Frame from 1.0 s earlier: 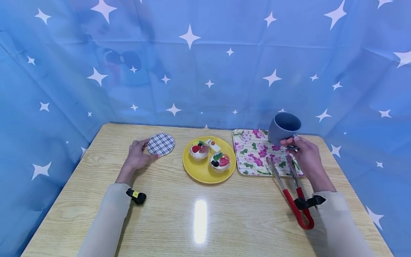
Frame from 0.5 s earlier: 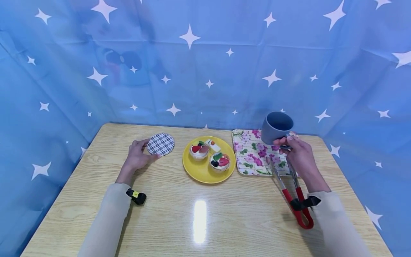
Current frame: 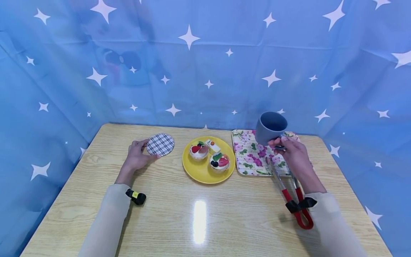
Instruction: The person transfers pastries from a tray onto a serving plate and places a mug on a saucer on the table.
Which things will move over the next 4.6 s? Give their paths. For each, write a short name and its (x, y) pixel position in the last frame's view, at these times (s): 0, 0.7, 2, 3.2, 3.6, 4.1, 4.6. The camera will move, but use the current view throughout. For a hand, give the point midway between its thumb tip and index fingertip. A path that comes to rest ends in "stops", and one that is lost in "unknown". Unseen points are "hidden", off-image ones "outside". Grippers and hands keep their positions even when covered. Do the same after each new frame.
blue-gray mug: (271, 128) (262, 127) (247, 121) (235, 118) (230, 116) (223, 115) (217, 114)
right hand: (283, 140) (275, 140) (260, 133) (248, 130) (243, 129) (236, 127) (230, 126)

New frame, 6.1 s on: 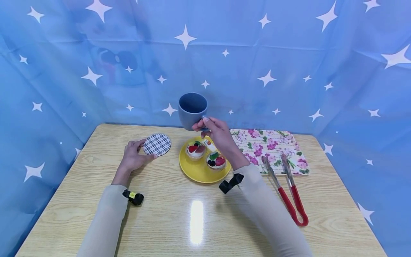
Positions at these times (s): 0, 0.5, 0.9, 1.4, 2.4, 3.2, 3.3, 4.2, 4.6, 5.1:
blue-gray mug: (193, 111) (183, 113) (175, 117) (167, 120) (156, 127) (154, 133) stops
right hand: (206, 122) (196, 124) (188, 127) (179, 129) (165, 136) (162, 142) (162, 142) (163, 144) (167, 145) (171, 141)

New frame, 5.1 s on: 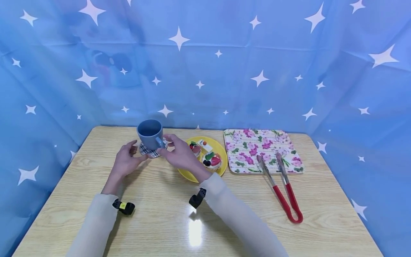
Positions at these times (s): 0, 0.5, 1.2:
right hand: (166, 142) (184, 137) (218, 135)

